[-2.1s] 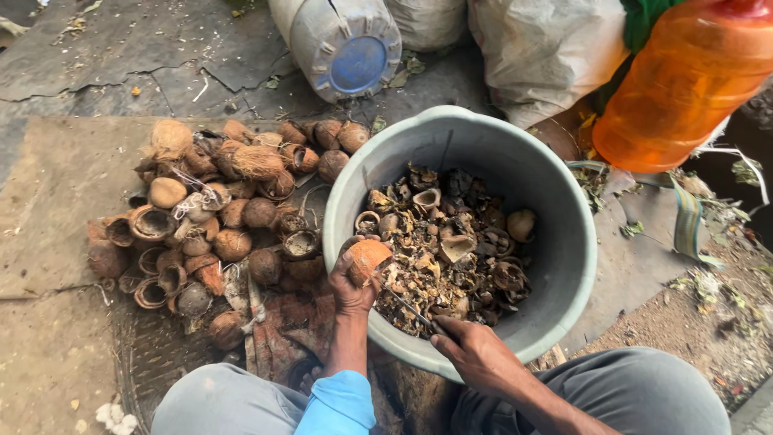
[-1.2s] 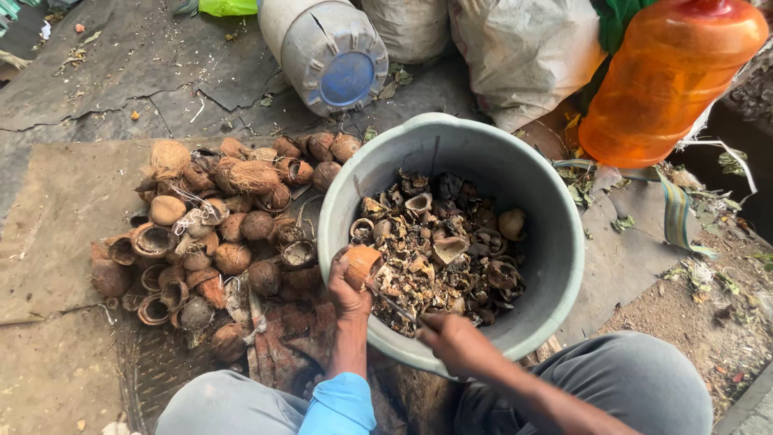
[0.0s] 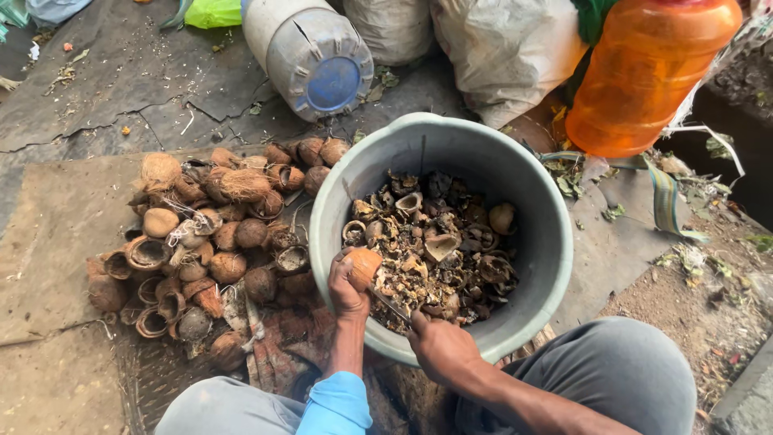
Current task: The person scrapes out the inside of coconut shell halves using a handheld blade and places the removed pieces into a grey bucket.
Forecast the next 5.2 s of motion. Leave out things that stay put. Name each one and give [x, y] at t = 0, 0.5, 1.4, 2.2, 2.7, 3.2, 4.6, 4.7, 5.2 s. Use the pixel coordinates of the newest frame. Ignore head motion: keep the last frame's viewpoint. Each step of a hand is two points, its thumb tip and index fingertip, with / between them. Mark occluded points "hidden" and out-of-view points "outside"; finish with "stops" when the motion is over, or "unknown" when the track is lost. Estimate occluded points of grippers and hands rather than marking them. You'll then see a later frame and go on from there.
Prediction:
metal knife with dark handle: [400, 313] [413, 316] [398, 312] [408, 318] [411, 319] [401, 317] [410, 316] [405, 310] [408, 299]
left hand: [349, 262]/[353, 248] [326, 263]/[342, 251] [335, 263]/[349, 249] [337, 262]/[349, 248] [355, 264]/[361, 249] [339, 262]/[346, 248] [338, 262]/[348, 247] [344, 258]/[351, 246] [337, 259]/[350, 247]
right hand: [408, 328]/[416, 320] [417, 324]/[418, 318] [416, 330]/[419, 323] [423, 336]/[428, 328] [432, 339]/[434, 338] [415, 327]/[412, 338] [415, 329]/[417, 312] [426, 335]/[430, 326] [432, 320]/[427, 301]

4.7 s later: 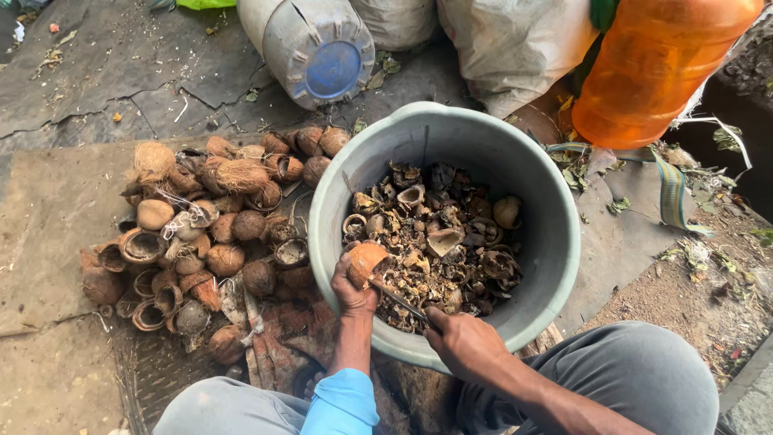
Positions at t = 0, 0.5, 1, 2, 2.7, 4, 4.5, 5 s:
orange-brown coconut shell half: [367, 263] [368, 263] [364, 269] [379, 264] [381, 264] [389, 268] [377, 265] [375, 264]
metal knife with dark handle: [412, 309] [415, 299] [401, 303] [427, 306] [426, 306] [422, 314] [427, 311] [426, 304]
left hand: [349, 256]/[356, 243] [342, 257]/[355, 244] [342, 261]/[356, 249] [361, 258]/[369, 246] [364, 256]/[374, 246] [380, 264]/[388, 252] [363, 261]/[372, 247] [361, 260]/[366, 245]
right hand: [434, 336]/[437, 326] [440, 320]/[434, 301] [420, 328]/[419, 310] [442, 332]/[443, 311] [442, 335]/[445, 317] [441, 326]/[448, 333] [439, 324]/[449, 319] [445, 332]/[447, 302]

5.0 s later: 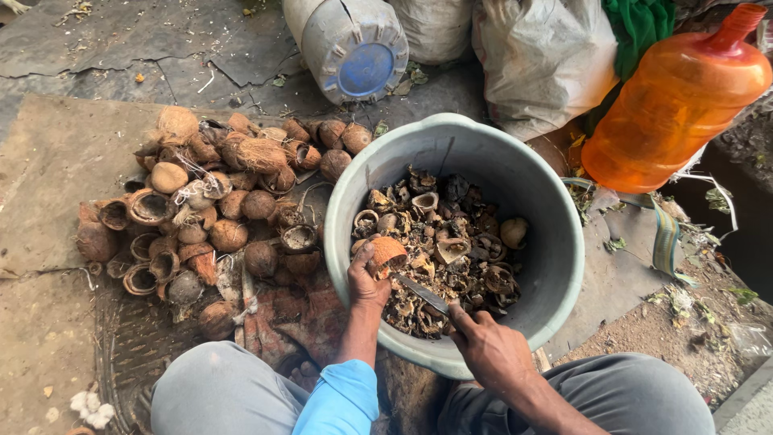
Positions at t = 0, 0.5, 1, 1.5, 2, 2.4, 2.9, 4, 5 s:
left hand: [373, 250]/[378, 237] [382, 253]/[387, 242] [367, 247]/[370, 240] [374, 246]/[383, 243] [376, 245]/[384, 243] [365, 247]/[378, 246] [369, 245]/[373, 237] [362, 244]/[387, 239] [356, 243]/[371, 234]
right hand: [452, 330]/[455, 303] [468, 338]/[453, 306] [448, 328]/[447, 308] [459, 343]/[444, 307] [444, 330]/[440, 311] [422, 317]/[428, 299] [444, 325]/[444, 300] [444, 325]/[443, 305] [445, 330]/[446, 308]

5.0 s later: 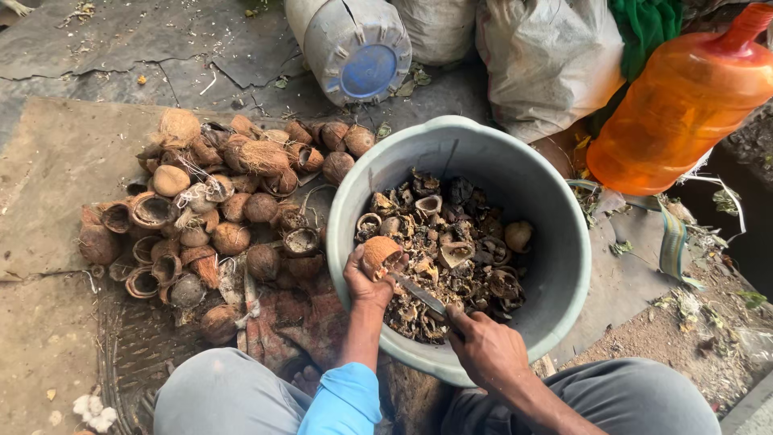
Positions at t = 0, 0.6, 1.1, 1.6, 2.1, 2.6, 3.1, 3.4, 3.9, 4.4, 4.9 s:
orange-brown coconut shell half: [383, 257] [382, 256] [383, 256] [376, 258] [369, 256] [376, 258] [379, 258] [381, 257] [385, 257] [386, 253] [388, 239]
metal knife with dark handle: [432, 302] [431, 300] [430, 300] [418, 304] [412, 307] [423, 302] [424, 298] [427, 298] [424, 298] [437, 293] [470, 287]
left hand: [359, 245]/[375, 236] [358, 245]/[375, 237] [361, 245]/[373, 238] [355, 249]/[366, 245] [347, 251]/[356, 242] [356, 246]/[369, 239] [360, 247]/[368, 240] [363, 246]/[368, 239] [366, 247]/[373, 240] [369, 239]/[370, 237] [407, 245]/[369, 223]
right hand: [449, 333]/[449, 311] [446, 331]/[446, 304] [447, 331]/[446, 305] [447, 343]/[436, 308] [421, 330]/[423, 317] [440, 333]/[440, 310] [444, 329]/[442, 305] [450, 328]/[446, 300] [458, 334]/[446, 308] [454, 331]/[457, 313] [495, 313]/[496, 311]

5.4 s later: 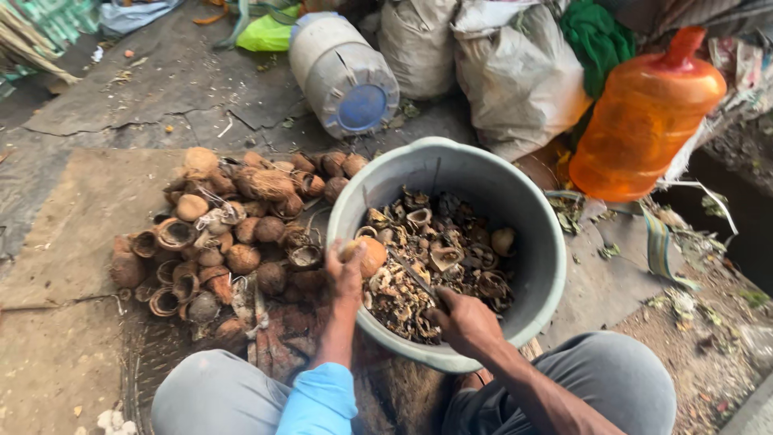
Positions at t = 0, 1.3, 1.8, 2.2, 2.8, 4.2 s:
orange-brown coconut shell half: [366, 256] outside stops
metal knife with dark handle: [426, 288] [408, 273] [402, 277] [432, 288] [433, 305] [428, 282]
brown fibrous coconut half with pale interior: [306, 256] [306, 256] [306, 256] [306, 256] [279, 250] hidden
left hand: [362, 244]/[341, 236] outside outside [155, 336]/[143, 327] [270, 255]/[265, 263] outside
right hand: [430, 308]/[438, 296] [422, 291]/[429, 282] [419, 295]/[425, 286] [437, 304]/[445, 294] [450, 336]/[461, 308] [444, 306]/[451, 284]

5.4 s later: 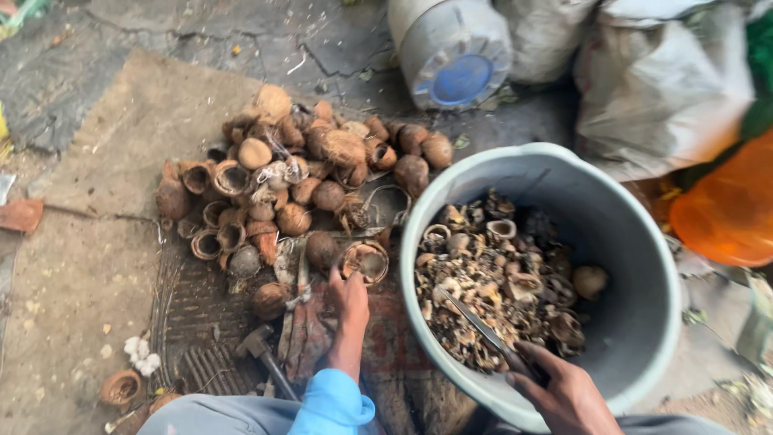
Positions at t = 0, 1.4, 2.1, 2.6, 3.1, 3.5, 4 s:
metal knife with dark handle: [493, 337] [530, 363] [534, 340] [534, 357] [539, 354] [541, 356] [534, 354]
brown fibrous coconut half with pale interior: [365, 261] [467, 300] [469, 289] [471, 315] [469, 305] [481, 308] [460, 305]
left hand: [356, 275]/[347, 255] [483, 305]/[475, 291] [465, 280]/[459, 263] [476, 310]/[479, 291] [460, 288]/[469, 275] [497, 300]/[490, 299] [453, 270]/[466, 281]
right hand: [513, 377]/[522, 346] [544, 400]/[539, 373] [540, 373]/[545, 355] [547, 377]/[541, 370] [555, 380]/[554, 365] [551, 381]/[556, 374] [552, 381]/[546, 378]

